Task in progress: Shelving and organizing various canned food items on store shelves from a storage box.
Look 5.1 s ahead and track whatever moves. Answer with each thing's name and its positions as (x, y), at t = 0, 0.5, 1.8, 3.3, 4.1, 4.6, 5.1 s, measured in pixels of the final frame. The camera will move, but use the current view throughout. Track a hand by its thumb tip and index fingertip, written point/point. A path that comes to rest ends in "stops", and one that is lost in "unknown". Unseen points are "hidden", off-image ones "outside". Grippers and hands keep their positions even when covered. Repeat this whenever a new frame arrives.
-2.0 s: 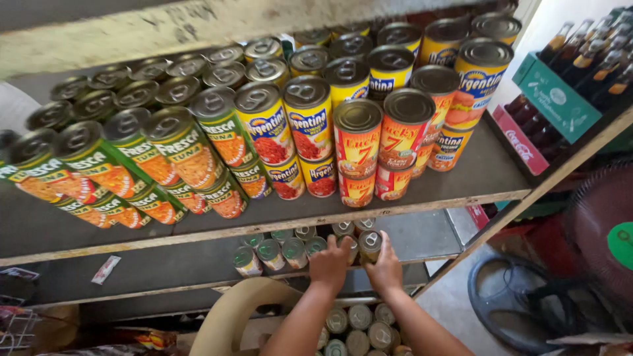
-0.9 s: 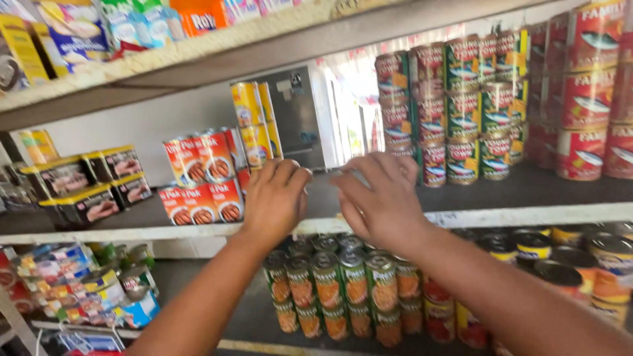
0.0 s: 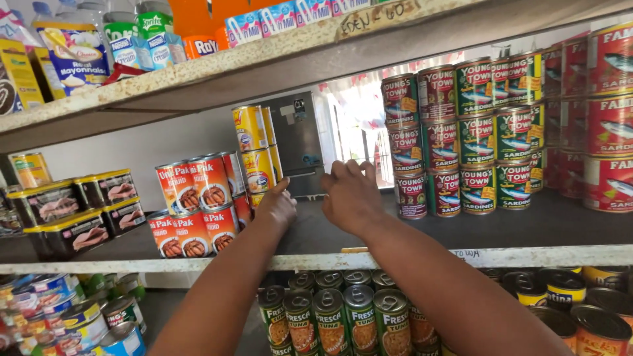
yellow food can: (249, 129) (281, 121) (316, 103) outside outside outside outside
yellow food can: (258, 170) (290, 168) (315, 168) outside outside outside outside
yellow food can: (259, 202) (291, 203) (332, 227) outside outside outside outside
left hand: (282, 216)/(284, 216) (321, 220)/(322, 214) (341, 213)/(309, 181) outside outside outside outside
right hand: (327, 200)/(326, 186) (323, 175)/(328, 158) (320, 128)/(315, 133) outside outside outside outside

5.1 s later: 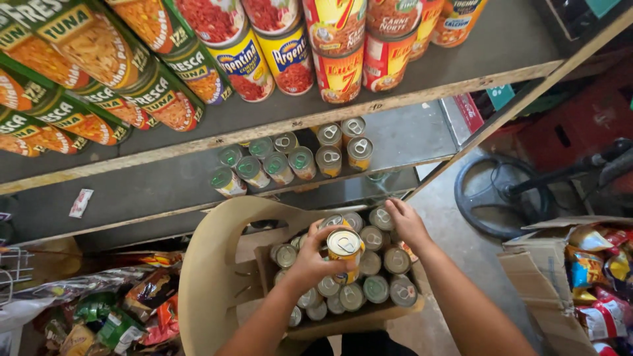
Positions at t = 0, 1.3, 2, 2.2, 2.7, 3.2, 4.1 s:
yellow food can: (343, 251) (418, 143) (398, 140) (359, 165) stops
yellow food can: (334, 225) (391, 129) (352, 152) stops
left hand: (353, 269)/(348, 231) (393, 151)/(385, 126) (380, 187)/(384, 171) (329, 217)/(331, 211) unknown
right hand: (386, 203)/(387, 199) (398, 156)/(424, 140) (386, 153)/(416, 123) (366, 154)/(387, 122) unknown

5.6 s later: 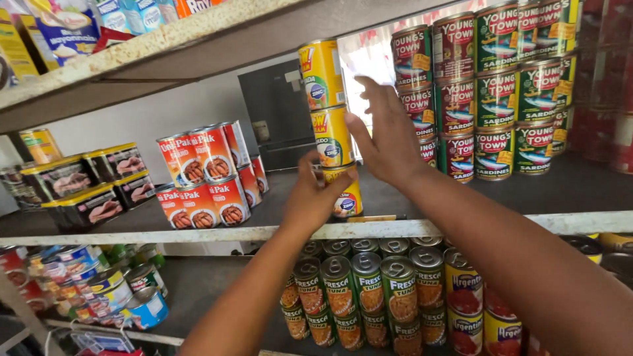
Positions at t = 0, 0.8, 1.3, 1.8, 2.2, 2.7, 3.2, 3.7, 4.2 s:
yellow food can: (321, 75) (351, 83) (476, 287) outside outside outside outside outside outside
yellow food can: (332, 136) (361, 127) outside outside outside outside outside outside outside
yellow food can: (343, 192) (329, 169) (381, 310) outside outside outside outside outside outside
left hand: (352, 175)/(323, 158) (340, 167)/(318, 150) (373, 333)/(398, 252) outside outside outside outside outside outside
right hand: (349, 115)/(358, 76) (364, 77)/(363, 73) (530, 336)/(468, 269) outside outside outside outside outside outside

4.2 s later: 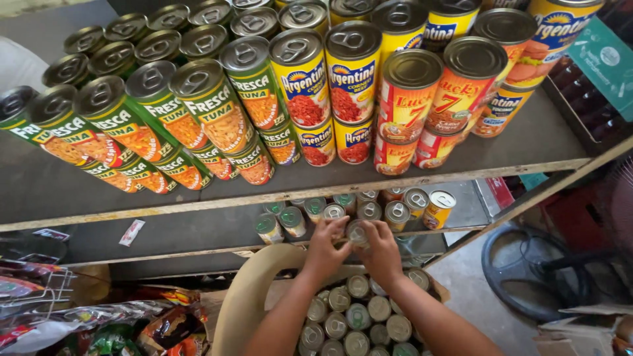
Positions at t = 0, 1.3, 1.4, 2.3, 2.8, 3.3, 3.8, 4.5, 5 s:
red Uni Pak squid can: hidden hidden hidden outside outside outside hidden (335, 152) (327, 148)
red Uni Pak squid can: outside outside outside outside outside outside outside (295, 145) (293, 144)
left hand: (352, 244)/(348, 216) (129, 190)/(101, 184) outside unknown
right hand: (356, 246)/(362, 222) (197, 205)/(205, 203) (60, 141)/(78, 150) outside outside outside unknown

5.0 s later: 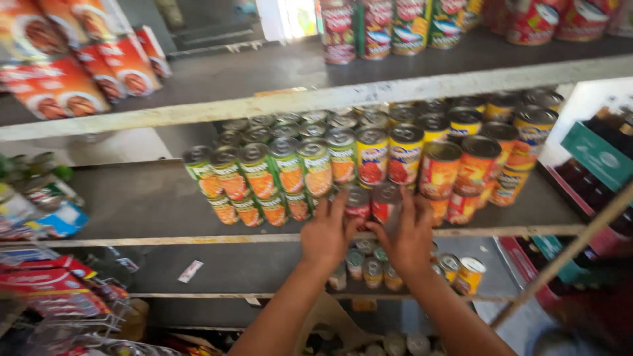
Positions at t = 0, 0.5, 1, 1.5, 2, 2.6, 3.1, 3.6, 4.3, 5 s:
red Uni Pak squid can: (386, 204) hidden hidden hidden hidden (390, 220) stops
red Uni Pak squid can: (356, 203) hidden hidden hidden hidden (361, 222) stops
red Uni Pak squid can: outside outside outside outside (54, 11) (310, 36) (419, 164) (408, 179) (398, 179) (373, 188)
red Uni Pak squid can: (54, 87) (54, 87) (55, 85) (43, 75) (75, 77) (276, 161) (369, 180) (371, 181) (363, 181) (330, 199)
left hand: (360, 218)/(341, 187) (213, 138)/(188, 114) (27, 38)/outside (54, 49)/outside (92, 54)/outside (298, 146)/(252, 83) (378, 185)/(364, 182) (375, 193)/(368, 172) (370, 198)/(357, 169) (321, 217)/(323, 189)
right hand: (370, 225)/(404, 188) (263, 159)/(265, 122) (102, 56)/(90, 13) (104, 60)/(111, 27) (70, 59)/(81, 1) (294, 97)/(319, 39) (402, 185)/(416, 164) (395, 200)/(416, 174) (381, 200)/(434, 152) (358, 201)/(406, 167)

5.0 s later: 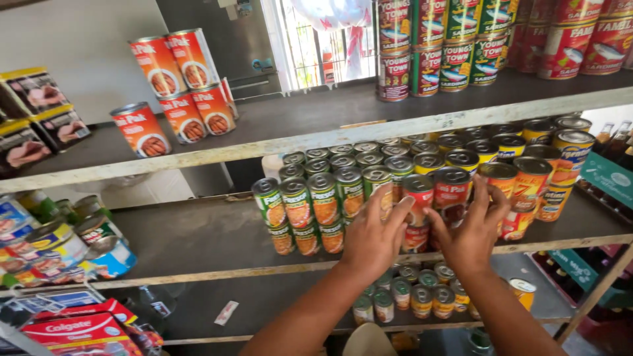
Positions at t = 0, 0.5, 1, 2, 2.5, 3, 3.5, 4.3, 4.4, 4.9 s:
red Uni Pak squid can: (141, 131) (141, 131) (137, 119) (327, 103) stops
stack of two Uni Pak squid cans: (171, 94) (171, 94) (171, 94) (171, 94) (168, 94) (169, 98) (173, 94) (135, 100) (131, 100) (139, 97)
left hand: (404, 223)/(409, 197) (360, 192)/(366, 168) (156, 114)/(95, 82) (303, 98)/(296, 72) (194, 111)/(134, 92) (193, 114)/(149, 102) (193, 121)/(153, 105) (155, 121)/(123, 109) (150, 122)/(116, 108) (155, 120)/(126, 100)
right hand: (429, 210)/(480, 176) (377, 181)/(396, 146) (335, 101)/(341, 84) (317, 122)/(341, 90) (318, 117)/(345, 100) (317, 120)/(344, 72) (323, 104)/(355, 54) (202, 109)/(215, 69) (201, 107)/(219, 69) (194, 119)/(224, 106)

